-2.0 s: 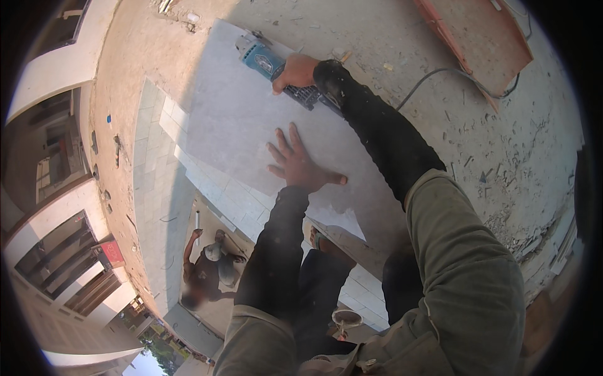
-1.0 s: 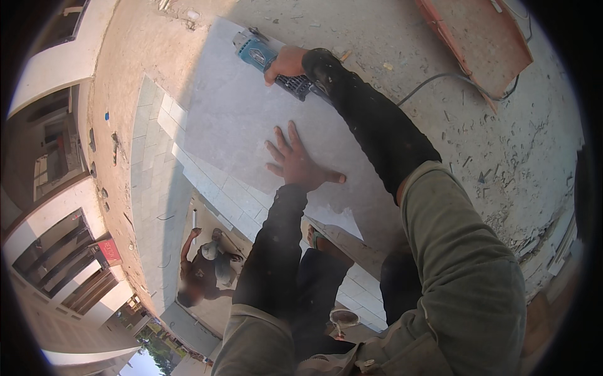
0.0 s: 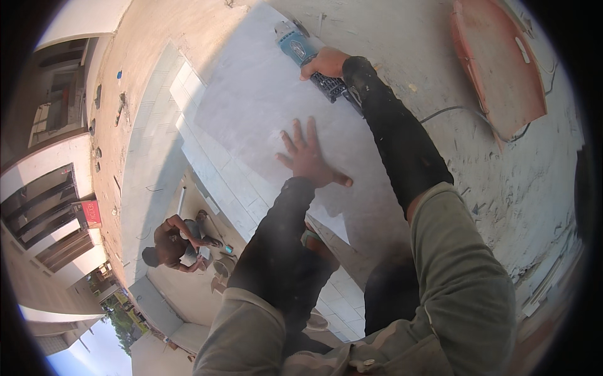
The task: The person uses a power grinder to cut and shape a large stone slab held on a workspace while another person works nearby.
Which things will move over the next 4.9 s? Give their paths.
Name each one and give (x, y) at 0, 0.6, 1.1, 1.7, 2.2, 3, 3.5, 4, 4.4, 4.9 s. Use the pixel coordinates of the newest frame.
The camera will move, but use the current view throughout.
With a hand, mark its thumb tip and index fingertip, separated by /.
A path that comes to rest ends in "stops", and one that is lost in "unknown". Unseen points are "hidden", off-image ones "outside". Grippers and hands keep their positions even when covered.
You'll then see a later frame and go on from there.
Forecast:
teal angle grinder: (304, 55) (305, 54) (305, 56) (309, 55) (308, 57) (307, 59) (309, 60) (311, 62) stops
right hand: (303, 78)/(317, 73) (306, 78)/(319, 72) (306, 79)/(320, 72) (308, 79)/(320, 74) (308, 80)/(322, 76) (309, 83)/(321, 78) (311, 84)/(321, 80) (311, 87)/(324, 79) (312, 88)/(326, 81) (314, 90)/(328, 83)

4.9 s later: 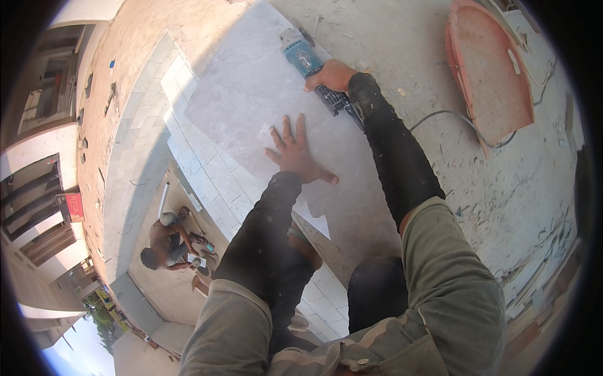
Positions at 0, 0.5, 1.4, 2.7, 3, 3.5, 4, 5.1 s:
teal angle grinder: (309, 65) (311, 68) (312, 70) (316, 74) (316, 74) (317, 76) (319, 79) (321, 83)
right hand: (308, 89)/(322, 84) (309, 91)/(324, 86) (309, 96)/(325, 88) (315, 100)/(329, 93) (314, 102)/(330, 94) (317, 104)/(332, 96) (318, 107)/(332, 98) (321, 111)/(334, 103)

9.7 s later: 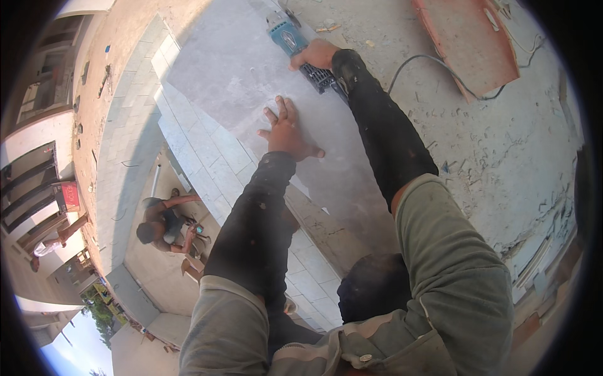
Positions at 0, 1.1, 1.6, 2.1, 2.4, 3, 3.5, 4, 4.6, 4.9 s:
teal angle grinder: (295, 45) (295, 46) (300, 51) (297, 49) (297, 49) (299, 50) (300, 51) (301, 54) (305, 58) (306, 60)
right hand: (291, 69)/(307, 62) (292, 68)/(305, 63) (295, 75)/(310, 67) (293, 72)/(307, 66) (295, 70)/(307, 66) (296, 72)/(309, 67) (297, 75)/(311, 69) (299, 78)/(311, 72) unknown

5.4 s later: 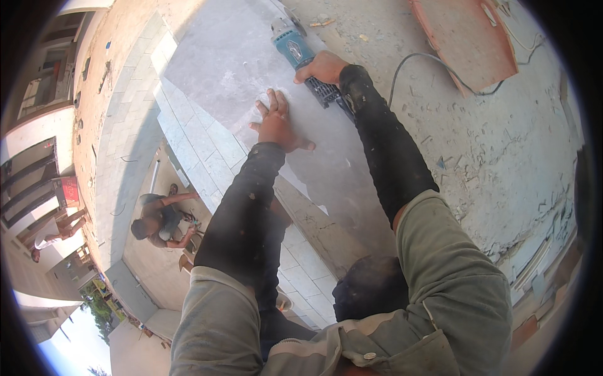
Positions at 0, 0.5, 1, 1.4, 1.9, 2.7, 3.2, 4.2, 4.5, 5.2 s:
teal angle grinder: (301, 56) (300, 56) (303, 59) (306, 63) (306, 63) (307, 63) (313, 69) (311, 71) (307, 65) (310, 72)
left hand: (309, 150)/(276, 94) (310, 149)/(277, 94) (336, 191)/(308, 139) (340, 196)/(314, 149) (339, 196)/(320, 157) (341, 195)/(322, 156) (340, 190)/(321, 155) (337, 198)/(320, 156) stops
right hand: (298, 81)/(312, 74) (295, 80)/(310, 74) (298, 83)/(313, 77) (304, 89)/(316, 82) (302, 90)/(315, 83) (305, 89)/(313, 83) (311, 95)/(324, 91) (306, 98)/(321, 91) (302, 90)/(314, 86) (307, 98)/(318, 92)

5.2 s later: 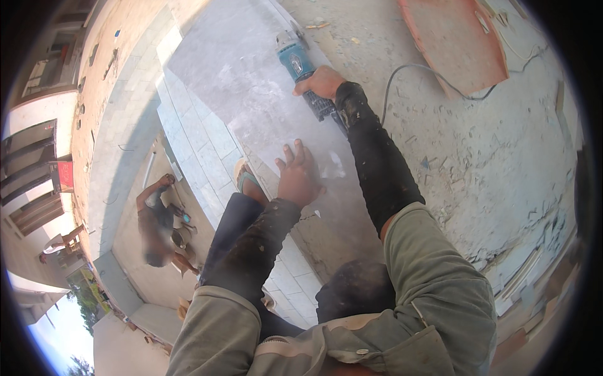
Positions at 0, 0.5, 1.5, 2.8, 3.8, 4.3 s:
teal angle grinder: (301, 69) (306, 76) (304, 71) (305, 75) (311, 80) (311, 84)
left hand: (320, 192)/(305, 149) (320, 192)/(305, 149) (319, 189)/(304, 149) (318, 188)/(303, 145) (327, 192)/(305, 158) (327, 212)/(305, 161)
right hand: (297, 92)/(308, 88) (299, 100)/(313, 98) (297, 93)/(307, 91) (298, 97)/(309, 94) (304, 105)/(317, 101) (306, 109)/(318, 103)

